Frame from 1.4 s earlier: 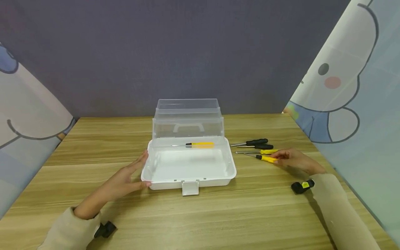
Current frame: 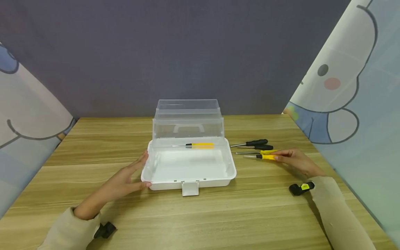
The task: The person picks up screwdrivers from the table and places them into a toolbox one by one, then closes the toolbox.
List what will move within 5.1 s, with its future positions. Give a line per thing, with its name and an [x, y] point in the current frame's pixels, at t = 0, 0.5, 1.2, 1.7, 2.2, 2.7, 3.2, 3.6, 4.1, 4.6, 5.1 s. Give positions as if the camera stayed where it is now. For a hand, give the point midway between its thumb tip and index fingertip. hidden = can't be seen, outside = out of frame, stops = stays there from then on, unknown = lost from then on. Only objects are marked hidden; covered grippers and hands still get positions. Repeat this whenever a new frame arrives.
yellow screwdriver with black collar: [261, 157] [259, 154] [256, 152] [254, 150] [253, 149] [251, 147] [250, 145] [247, 146] [244, 146] [240, 146] [236, 146]
right hand: [277, 158] [274, 155] [271, 153] [268, 151] [268, 149] [266, 148] [266, 146] [263, 146] [259, 147] [255, 146] [250, 146]

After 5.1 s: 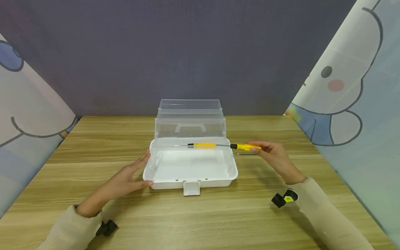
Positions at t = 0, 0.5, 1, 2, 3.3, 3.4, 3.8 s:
yellow screwdriver with black collar: [238, 147] [233, 146] [229, 146] [220, 145] [206, 138] [205, 137] [201, 138]
right hand: [252, 147] [247, 147] [244, 146] [234, 145] [217, 137] [216, 137] [212, 137]

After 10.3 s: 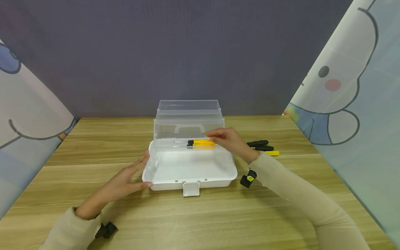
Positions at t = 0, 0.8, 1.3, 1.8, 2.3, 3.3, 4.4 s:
right hand: [208, 138] [221, 142] [233, 145] [246, 148] [256, 149] [271, 150] [277, 150]

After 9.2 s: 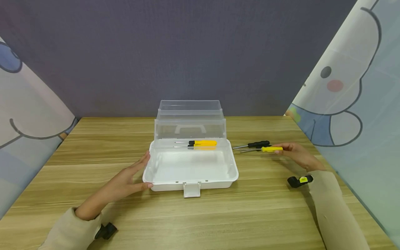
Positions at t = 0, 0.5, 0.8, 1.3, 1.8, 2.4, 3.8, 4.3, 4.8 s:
long yellow-handled screwdriver: [262, 149] [261, 145] [260, 143] [259, 141] [257, 140] [257, 139] [248, 140] [244, 140] [240, 140]
right hand: [277, 150] [277, 146] [276, 145] [274, 143] [272, 141] [272, 141] [263, 141] [259, 141] [255, 142]

